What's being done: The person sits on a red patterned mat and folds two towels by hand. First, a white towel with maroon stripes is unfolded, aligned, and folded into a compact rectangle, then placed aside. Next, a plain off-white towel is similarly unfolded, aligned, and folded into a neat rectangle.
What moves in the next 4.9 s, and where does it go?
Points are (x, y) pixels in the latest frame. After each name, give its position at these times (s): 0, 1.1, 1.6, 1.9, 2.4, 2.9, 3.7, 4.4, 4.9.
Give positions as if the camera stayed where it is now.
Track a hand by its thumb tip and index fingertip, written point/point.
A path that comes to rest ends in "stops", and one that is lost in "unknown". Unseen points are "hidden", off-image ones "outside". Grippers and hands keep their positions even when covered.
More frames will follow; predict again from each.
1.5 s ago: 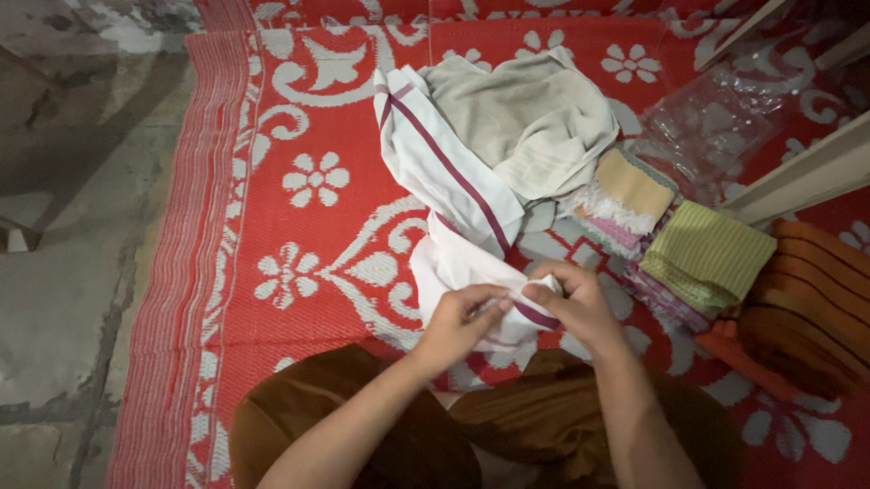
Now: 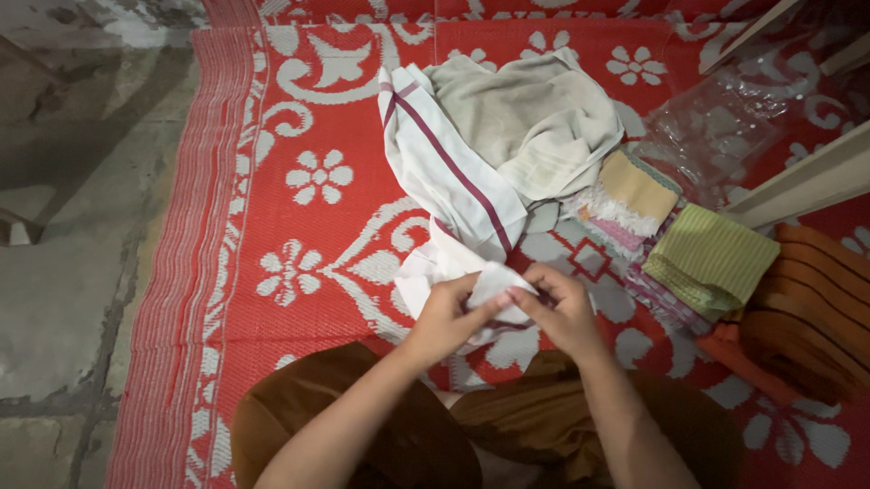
white towel with maroon stripes: (459, 217) (450, 240) (453, 298) (456, 300) (503, 264) (406, 310) (472, 330) (483, 296) (556, 236)
left hand: (505, 302)/(505, 300) (141, 225)/(174, 221) (40, 329)/(64, 301) (18, 348)/(36, 321) (58, 298)/(108, 285) (521, 328)/(494, 293) (481, 302)/(482, 263) (378, 247)/(383, 240) (524, 314)/(518, 294)
right hand: (514, 293)/(520, 296) (558, 332)/(560, 323) (598, 326)/(603, 316) (594, 320)/(608, 315) (741, 323)/(719, 271) (519, 290)/(518, 279) (553, 293)/(555, 280) (648, 250)/(664, 240) (518, 354)/(523, 287)

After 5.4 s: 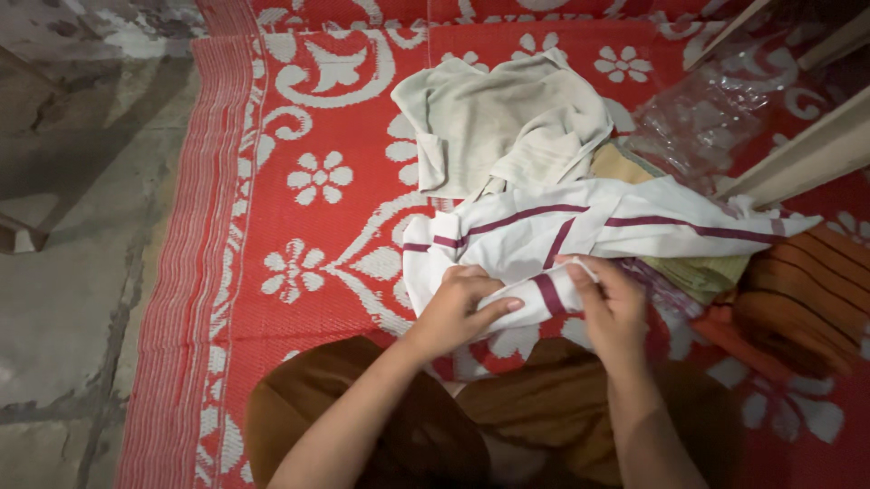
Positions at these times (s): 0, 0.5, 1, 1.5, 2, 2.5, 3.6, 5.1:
white towel with maroon stripes: (557, 238) (642, 280) (631, 283) (568, 280) (581, 255) (539, 284) (550, 287) (538, 333)
left hand: (524, 307)/(502, 305) (405, 243)/(410, 229) (334, 207)/(348, 205) (313, 210)/(295, 201) (510, 292)/(488, 295) (194, 248)/(227, 246) (514, 387)/(547, 382) (493, 325)/(506, 317)
right hand: (570, 267)/(563, 257) outside outside (767, 268)/(756, 268) (524, 269)/(530, 267) (558, 337)/(574, 328) (738, 257)/(743, 251) (611, 203)/(613, 190)

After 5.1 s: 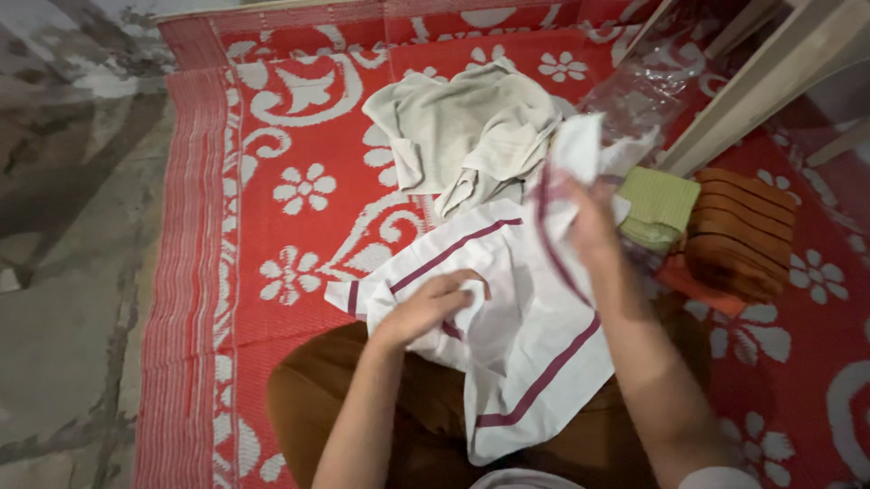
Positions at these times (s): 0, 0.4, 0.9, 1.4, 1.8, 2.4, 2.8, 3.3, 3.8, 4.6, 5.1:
white towel with maroon stripes: (517, 306) (485, 317) (489, 321) (494, 322) (494, 323) (509, 299) (531, 309) (539, 314) (541, 318) (566, 318) (566, 323)
left hand: (473, 299)/(485, 293) (468, 272)/(468, 266) (473, 273)/(473, 270) (492, 291)/(490, 280) (505, 294)/(494, 284) (522, 323)/(531, 301) (522, 301)/(523, 285) (528, 320)/(527, 302) (534, 327)/(529, 312) (452, 257)/(450, 252) (480, 288)/(482, 281)
right hand: (563, 182)/(564, 171) (479, 263)/(472, 262) (493, 287)/(482, 277) (505, 294)/(495, 286) (513, 286)/(505, 281) (595, 317)/(594, 306) (645, 312)/(652, 294) (666, 320)/(676, 306) (713, 319)/(707, 315) (745, 317)/(749, 302) (770, 296)/(762, 295)

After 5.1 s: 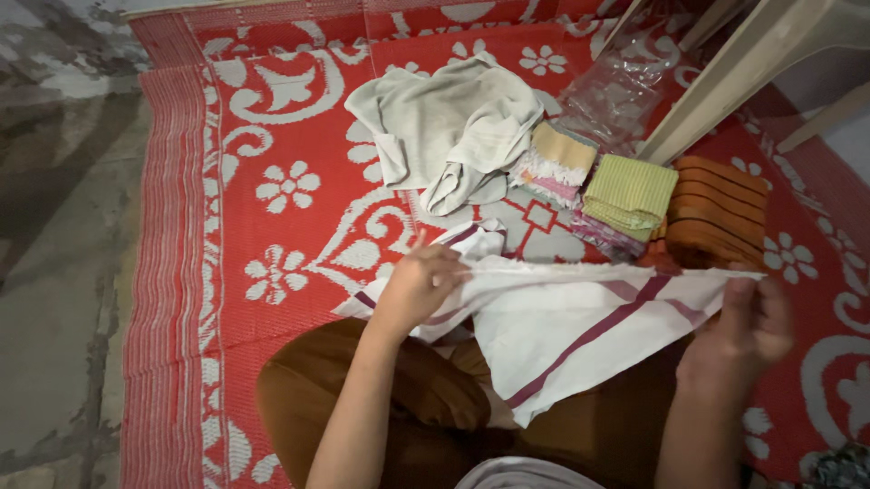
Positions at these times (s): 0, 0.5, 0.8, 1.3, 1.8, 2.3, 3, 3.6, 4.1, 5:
white towel with maroon stripes: (551, 312) (551, 313) (557, 300) (532, 316) (515, 319) (520, 308) (528, 303) (532, 302) (535, 301) (480, 237)
left hand: (466, 280)/(468, 274) (498, 313)/(497, 304) (408, 250)/(410, 245) (492, 291)/(508, 280) (508, 304)/(516, 288) (494, 315)/(485, 288) (477, 290)/(463, 280) (437, 273)/(433, 265) (428, 248)/(423, 242) (196, 124)/(191, 129)
right hand: (739, 281)/(732, 280) (774, 288)/(763, 296) (763, 288)/(749, 310) (642, 274)/(640, 267) (535, 299)/(534, 275) (567, 293)/(570, 271) (613, 287)/(616, 265) (626, 282)/(631, 262) (636, 281)/(641, 263) (722, 148)/(694, 176)

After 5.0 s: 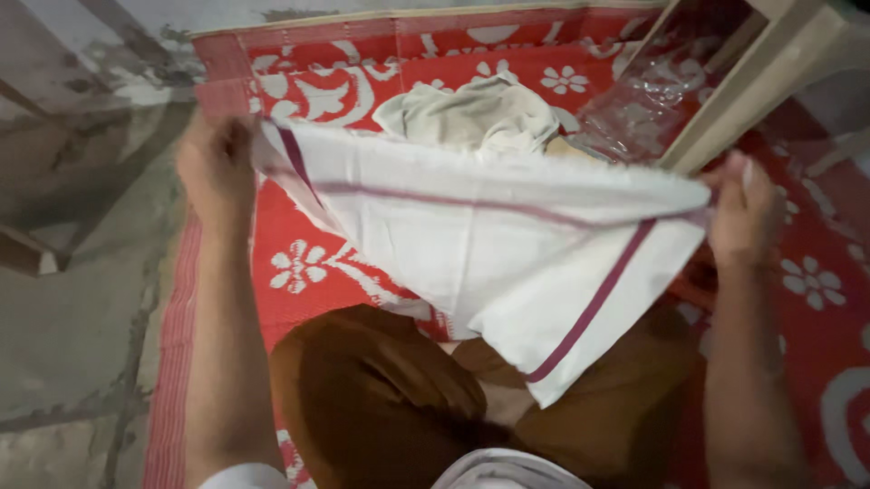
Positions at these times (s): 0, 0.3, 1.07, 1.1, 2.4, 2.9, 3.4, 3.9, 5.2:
white towel with maroon stripes: (496, 238) (401, 143) (499, 278) (500, 278) (489, 272) (487, 274) (493, 281) (530, 264) (462, 192)
left hand: (244, 129)/(240, 133) (67, 21)/(95, 30) (473, 287)/(480, 278) (483, 288)/(490, 279) (487, 301)/(482, 292) (487, 309)/(481, 303) (467, 318)/(464, 301) (435, 298)/(427, 295) (230, 102)/(235, 95)
right hand: (739, 157)/(712, 185) (759, 48)/(738, 40) (556, 295)/(559, 259) (524, 320)/(528, 273) (499, 295)/(497, 288) (498, 294)/(494, 287) (517, 285)/(516, 274) (594, 205)/(597, 198) (746, 85)/(741, 69)

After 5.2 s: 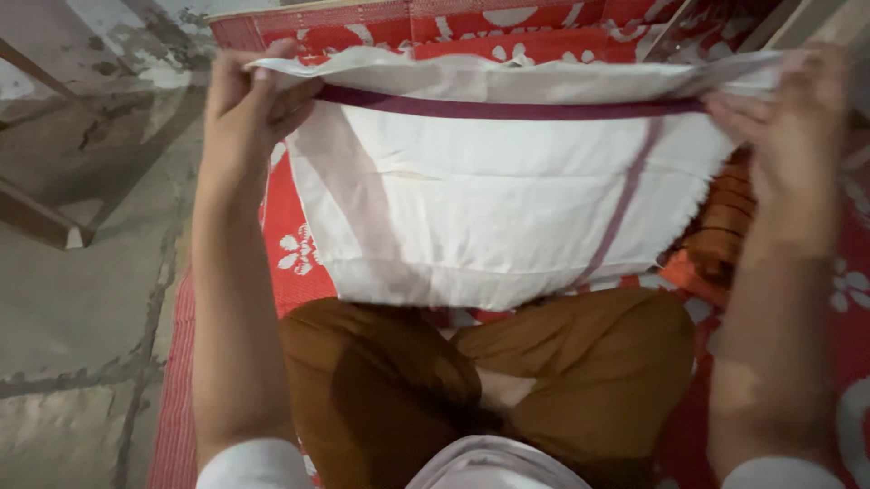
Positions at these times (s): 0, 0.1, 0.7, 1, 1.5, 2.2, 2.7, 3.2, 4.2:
white towel with maroon stripes: (489, 177) (486, 192) (457, 145) (468, 260) (491, 296) (471, 277) (481, 277) (502, 274) (425, 86)
plain off-white towel: (484, 126) (484, 126) (484, 126) (484, 126) (484, 126) (485, 97) (460, 104) (460, 104) hidden
left hand: (263, 75)/(269, 68) (295, 62)/(299, 64) (209, 133)/(204, 129) (264, 309)/(277, 321) (413, 264)/(417, 267) (460, 281)/(456, 284) (466, 243)/(462, 244) (476, 245)/(464, 219) (192, 49)/(195, 24)
right hand: (803, 74)/(799, 56) (731, 59)/(725, 48) (770, 94)/(762, 80) (747, 274)/(733, 284) (568, 267)/(557, 256) (490, 139)/(499, 123) (465, 181)/(464, 181) (521, 213)/(512, 206) outside

